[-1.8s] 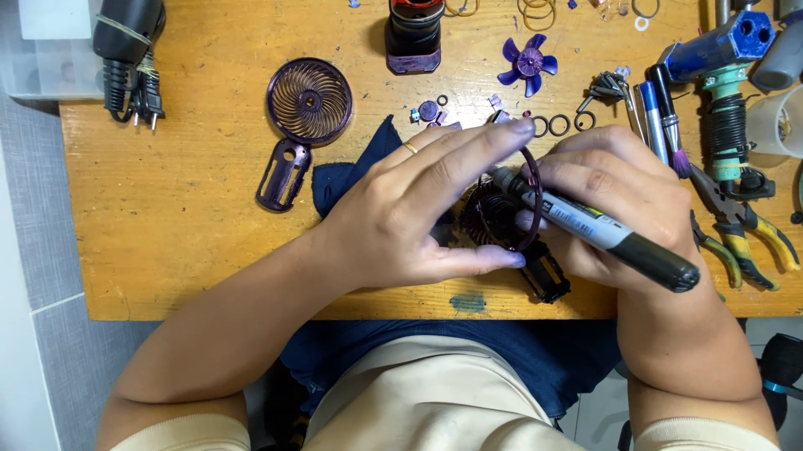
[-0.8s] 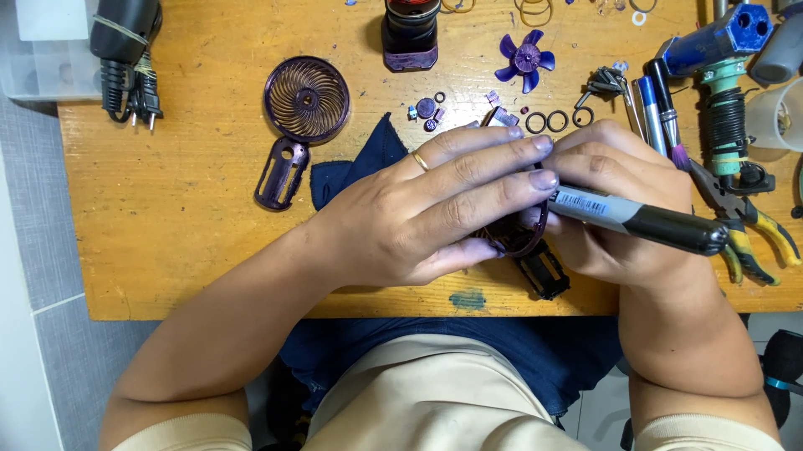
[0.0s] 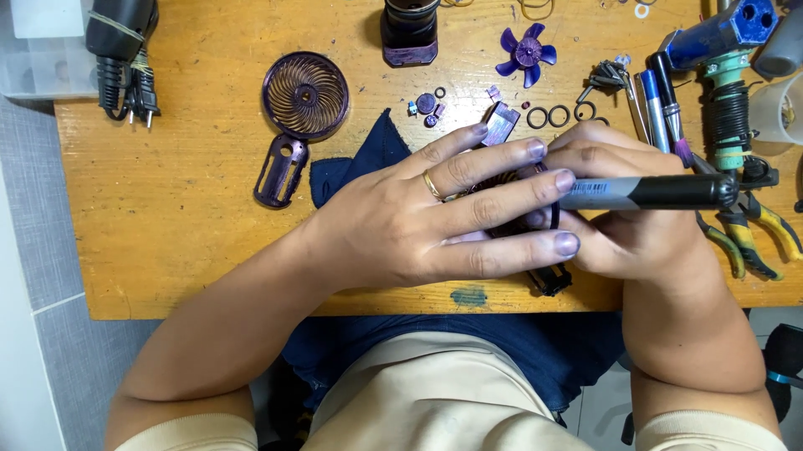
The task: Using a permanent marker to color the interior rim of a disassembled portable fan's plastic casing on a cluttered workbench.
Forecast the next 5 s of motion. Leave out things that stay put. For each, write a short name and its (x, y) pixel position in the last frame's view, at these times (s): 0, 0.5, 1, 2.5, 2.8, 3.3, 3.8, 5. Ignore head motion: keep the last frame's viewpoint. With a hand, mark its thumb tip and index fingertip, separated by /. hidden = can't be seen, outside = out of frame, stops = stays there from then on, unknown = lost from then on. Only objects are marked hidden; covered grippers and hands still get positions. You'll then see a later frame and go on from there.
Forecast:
black and grey permanent marker: (615, 193) (611, 179) (616, 173) (634, 149) (694, 142) (633, 164) (705, 180) (616, 192)
thin purple plastic fan rim: (533, 213) (536, 226) (542, 236) (535, 240) (534, 231) (540, 226) (548, 210) (507, 177)
left hand: (515, 233)/(565, 241) (517, 248)/(569, 268) (526, 262)/(572, 282) (524, 278)/(570, 315) (547, 317)/(559, 328) (546, 323)/(565, 321) (513, 238)/(531, 150) (481, 189)/(521, 152)
right hand: (549, 223)/(543, 186) (561, 222)/(551, 212) (567, 219)/(547, 192) (605, 191)/(569, 175) (642, 203)/(677, 109) (575, 293)/(618, 138) (533, 287)/(702, 187) (558, 207)/(548, 157)

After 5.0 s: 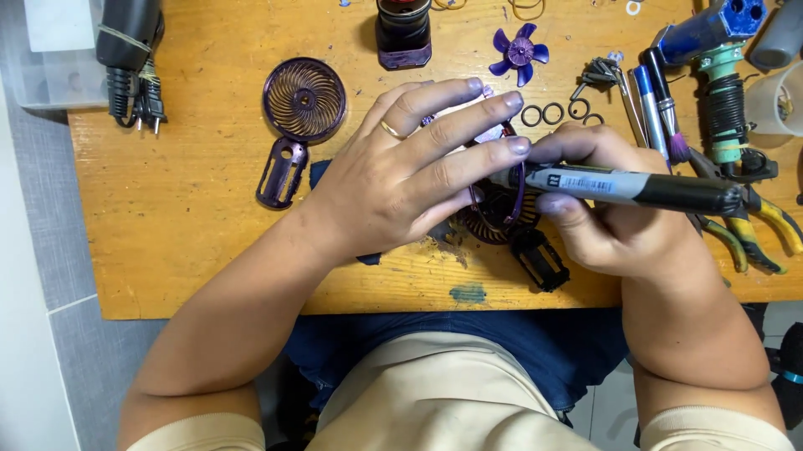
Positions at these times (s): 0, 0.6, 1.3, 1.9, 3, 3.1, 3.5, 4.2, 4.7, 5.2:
black and grey permanent marker: (609, 185) (602, 185) (618, 190) (622, 188) (624, 175) (621, 173) (610, 153) (595, 164) (653, 174) (702, 179)
thin purple plastic fan rim: (502, 173) (513, 194) (517, 211) (516, 212) (515, 215) (518, 217) (521, 219) (515, 201) (535, 190) (523, 193)
left hand: (478, 186)/(513, 147) (475, 175)/(534, 181) (484, 201)/(544, 208) (491, 209)/(545, 215) (504, 220)/(551, 226) (508, 221)/(552, 228) (511, 224)/(553, 233) (493, 183)/(544, 202) (507, 237)/(493, 100) (506, 216)/(511, 131)
right hand: (551, 201)/(542, 153) (543, 206)/(540, 172) (559, 220)/(544, 185) (559, 225)/(549, 185) (587, 229)/(552, 211) (590, 228)/(552, 216) (600, 203)/(562, 212) (546, 271)/(574, 139) (512, 275)/(646, 175) (599, 256)/(660, 149)

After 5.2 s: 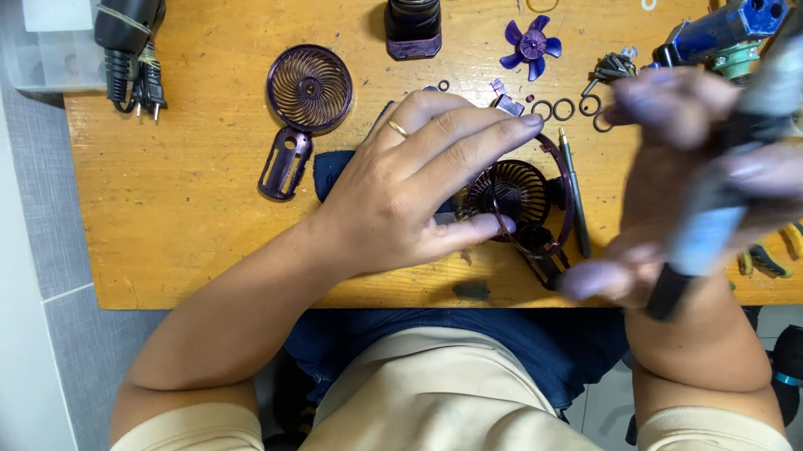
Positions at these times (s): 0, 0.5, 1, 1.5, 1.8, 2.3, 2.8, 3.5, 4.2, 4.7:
black and grey permanent marker: (721, 182) (654, 194) (638, 194) (632, 192) (615, 177) (596, 168) (666, 221) (550, 200) (551, 207) (584, 214)
thin purple plastic fan rim: (533, 192) (527, 188) (533, 201) (529, 212) (529, 219) (529, 225) (488, 124) (493, 161) (493, 144) (498, 153)
left hand: (514, 214)/(525, 128) (492, 160)/(532, 135) (490, 167)/(548, 159) (487, 176)/(547, 170) (492, 181)/(549, 178) (492, 182)/(550, 183) (496, 202)/(490, 104) (495, 206)/(512, 173) (497, 209)/(502, 151) (502, 227)/(497, 136)
right hand: (611, 258)/(678, 149) (610, 215)/(587, 160) (578, 222)/(559, 188) (592, 231)/(562, 197) (596, 217)/(554, 205) (606, 189)/(562, 213) (607, 206)/(636, 155) (548, 175)/(527, 161) (544, 180)/(526, 148) (536, 201)/(546, 157)

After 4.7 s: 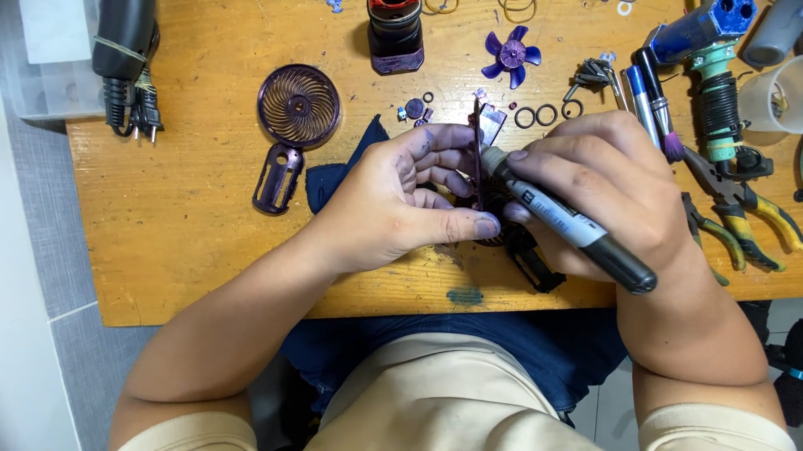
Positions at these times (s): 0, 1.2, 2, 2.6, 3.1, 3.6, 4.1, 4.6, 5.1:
black and grey permanent marker: (561, 217) (586, 199) (709, 142) (567, 164) (623, 170) (724, 223) (669, 244) stops
thin purple plastic fan rim: (478, 160) (486, 156) (489, 159) (485, 178) (501, 203) (455, 181) (447, 174) stops
left hand: (485, 232)/(478, 144) (492, 227)/(461, 118) (489, 222)/(453, 110) (465, 222)/(467, 124) (474, 268)/(486, 131) (432, 253)/(454, 106) (425, 246)/(452, 102) (423, 247)/(449, 102) (417, 245)/(456, 101)
right hand: (514, 206)/(522, 163) (532, 186)/(545, 146) (637, 154)/(668, 102) (512, 239)/(535, 148) (532, 274)/(611, 162) (650, 220)/(655, 148) (599, 249)/(596, 191) stops

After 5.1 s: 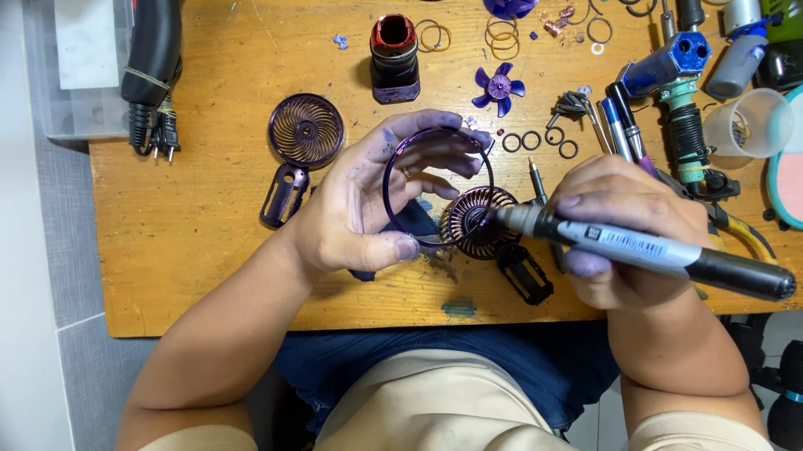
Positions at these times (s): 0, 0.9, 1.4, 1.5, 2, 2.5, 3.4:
black and grey permanent marker: (637, 249) (630, 249) (629, 252) (625, 260) (622, 255) (614, 266) (628, 249)
thin purple plastic fan rim: (438, 187) (436, 193) (436, 196) (437, 195) (435, 197) (429, 195) (423, 173)
left hand: (413, 248)/(448, 123) (402, 242)/(464, 137) (399, 238)/(469, 140) (402, 234)/(464, 130) (397, 227)/(467, 131) (367, 209)/(471, 136) (372, 141)/(462, 118)
right hand: (573, 255)/(570, 206) (564, 254)/(565, 207) (559, 259)/(564, 206) (557, 266)/(557, 215) (554, 262)/(556, 212) (545, 271)/(554, 219) (565, 246)/(569, 199)

